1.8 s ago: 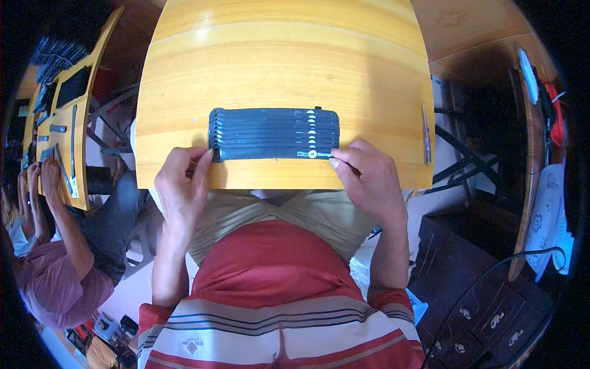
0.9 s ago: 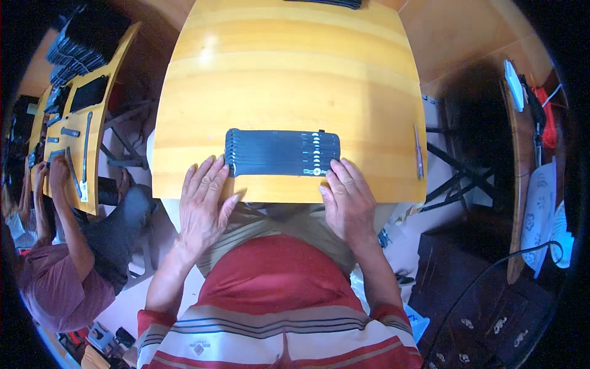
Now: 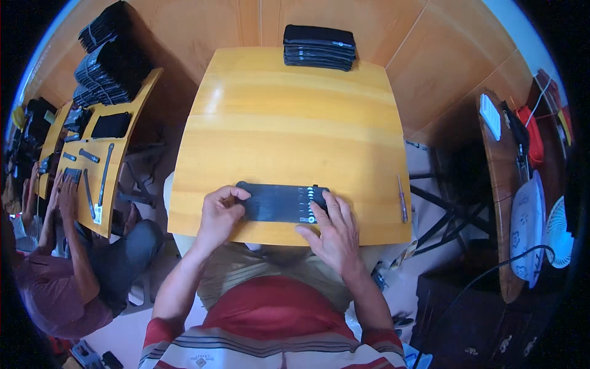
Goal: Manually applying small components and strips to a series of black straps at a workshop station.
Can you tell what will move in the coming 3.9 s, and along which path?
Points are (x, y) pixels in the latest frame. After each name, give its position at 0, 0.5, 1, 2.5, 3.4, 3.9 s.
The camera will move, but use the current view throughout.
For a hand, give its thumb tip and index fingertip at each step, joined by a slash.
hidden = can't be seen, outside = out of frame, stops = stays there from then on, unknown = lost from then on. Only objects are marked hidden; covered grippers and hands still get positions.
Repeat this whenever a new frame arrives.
flat sheet of overlapped black straps: (282, 203) (285, 198) (278, 149) (320, 52) (320, 39) (319, 40)
left hand: (243, 209)/(247, 198) (243, 184)/(247, 176) (225, 146)/(229, 134) (279, 56)/(281, 46) (293, 31)/(293, 33) (291, 35)/(293, 35)
right hand: (303, 229)/(315, 205) (312, 218)/(311, 204) (336, 157)/(329, 140) (361, 65)/(365, 58) (349, 41)/(352, 38) (348, 46)/(350, 43)

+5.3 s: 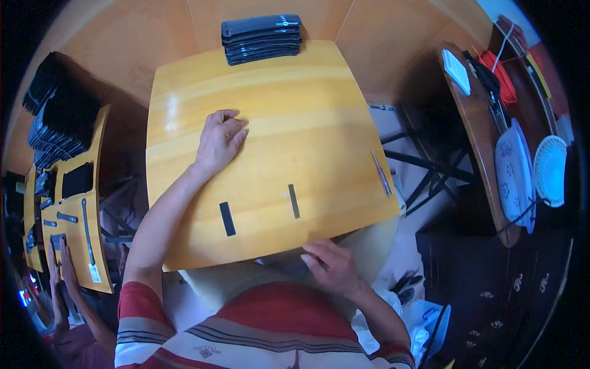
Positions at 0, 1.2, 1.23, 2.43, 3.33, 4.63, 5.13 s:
right hand: (308, 257)/(308, 246) (324, 243)/(327, 234) (324, 243)/(327, 234) (320, 237)/(322, 227) (321, 234)/(322, 225) (295, 224)/(293, 209) (295, 246)/(290, 231)

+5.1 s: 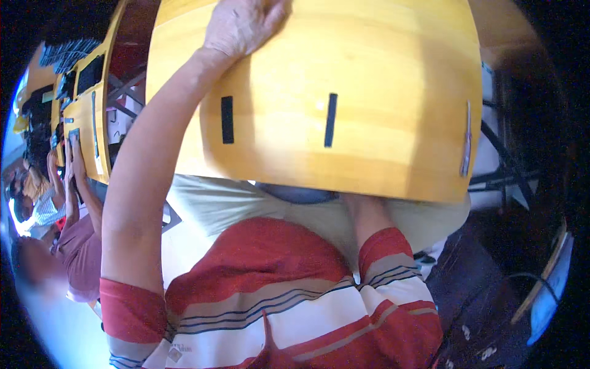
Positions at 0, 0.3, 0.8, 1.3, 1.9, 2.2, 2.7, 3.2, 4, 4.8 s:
thick bundle of black straps: hidden hidden hidden hidden (283, 152) (275, 151) (265, 155) (278, 149) (308, 213) (259, 181)
small purple-handled screwdriver: (466, 142) (466, 142) (466, 142) (466, 142) (466, 142) (466, 142) (466, 142) (466, 142) (466, 142) (464, 120)
left hand: (285, 5)/outside (288, 4)/outside (290, 6)/(288, 1) (264, 50)/(260, 42) (288, 162)/(289, 161) (281, 156)/(285, 154) (266, 158)/(270, 157) (277, 154)/(281, 155) (305, 223)/(295, 208) (261, 204)/(272, 197)
right hand: (327, 168)/(328, 148) (317, 158)/(315, 138) (322, 162)/(318, 143) (334, 176)/(330, 158) (289, 159)/(292, 161) (286, 155)/(285, 158) (325, 134)/(325, 130) (335, 133)/(339, 121) (307, 223)/(316, 215) (463, 123)/(471, 115)

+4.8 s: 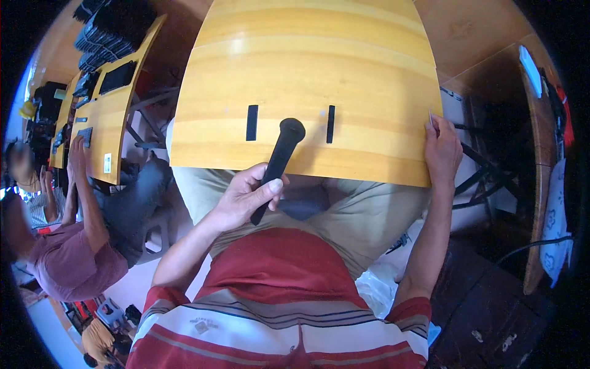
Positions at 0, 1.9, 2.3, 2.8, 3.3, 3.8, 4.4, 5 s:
thick bundle of black straps: (277, 166) (231, 111) (237, 111) (249, 122) (259, 125) (271, 119) (228, 125) (226, 113)
small purple-handled screwdriver: (431, 124) (285, 142) (311, 155) (380, 310) (420, 311) (340, 284) (383, 238) (365, 236)
left hand: (279, 182)/(286, 184) (249, 132)/(254, 114) (255, 135)/(259, 114) (267, 142)/(269, 119) (276, 144)/(279, 125) (288, 137)/(293, 118) (256, 146)/(257, 123) (248, 132)/(247, 108)
right hand: (431, 125)/(436, 120) (274, 147)/(279, 134) (301, 160)/(309, 156) (411, 368)/outside (441, 356)/(432, 354) (337, 314)/(331, 299) (378, 218)/(384, 218) (383, 224)/(385, 223)

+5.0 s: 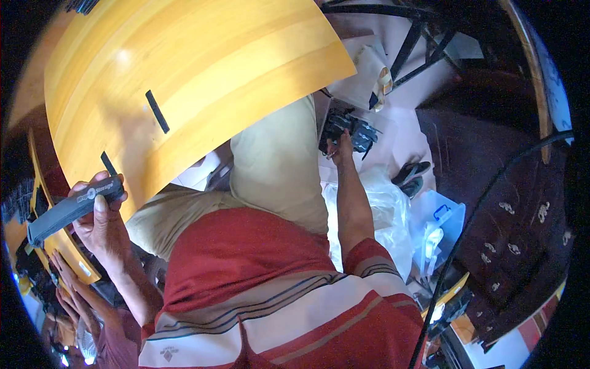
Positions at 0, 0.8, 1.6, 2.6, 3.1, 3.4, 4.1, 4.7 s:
thick bundle of black straps: (76, 208) (77, 202) (72, 184) (69, 111) (69, 113) (70, 114) (71, 115) (74, 118)
small purple-handled screwdriver: (332, 153) (363, 163) (392, 126) (103, 86) (111, 86) (113, 87) (113, 86) (108, 87)
loose bunch of black printed straps: (358, 134) (372, 133) (354, 141) hidden hidden hidden hidden hidden
left hand: (99, 202)/(88, 181) (104, 196)/(91, 174) (106, 169)/(94, 155) (98, 97)/(92, 85) (99, 94)/(94, 88) (100, 95)/(94, 87) stops
right hand: (342, 132)/(344, 128) (378, 140)/(372, 142) (390, 124)/(393, 117) (109, 87)/(102, 82) (123, 85)/(105, 80) (126, 85)/(108, 82) (129, 86)/(109, 82) (123, 88)/(105, 82)

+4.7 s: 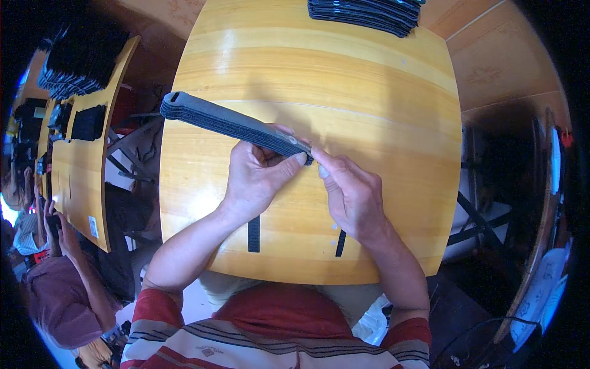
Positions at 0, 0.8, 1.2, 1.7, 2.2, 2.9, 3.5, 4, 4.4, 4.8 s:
thick bundle of black straps: (240, 126) (237, 131) (236, 134) (234, 134) (247, 126) (255, 125) (254, 126) (312, 115) (323, 137) (263, 205)
small purple-handled screwdriver: (312, 155) (311, 155) (314, 157) (314, 159) (319, 167) (324, 170) (328, 176) (371, 163) (359, 192) hidden
single black strap: hidden hidden hidden hidden hidden hidden hidden (320, 155) (310, 190) (390, 122)
left hand: (301, 158)/(291, 134) (300, 159)/(290, 135) (303, 157)/(292, 136) (301, 158)/(288, 135) (300, 161)/(298, 140) (304, 165)/(306, 143) (314, 181)/(308, 162) (303, 185)/(303, 176) (295, 187)/(287, 192) (229, 252)/(219, 246)
right hand: (324, 173)/(316, 150) (324, 172)/(313, 151) (325, 169)/(316, 146) (325, 168)/(314, 147) (331, 172)/(319, 150) (336, 171)/(324, 152) (336, 181)/(326, 170) (359, 156)/(358, 149) (337, 192)/(337, 189) (447, 94)/(445, 96)

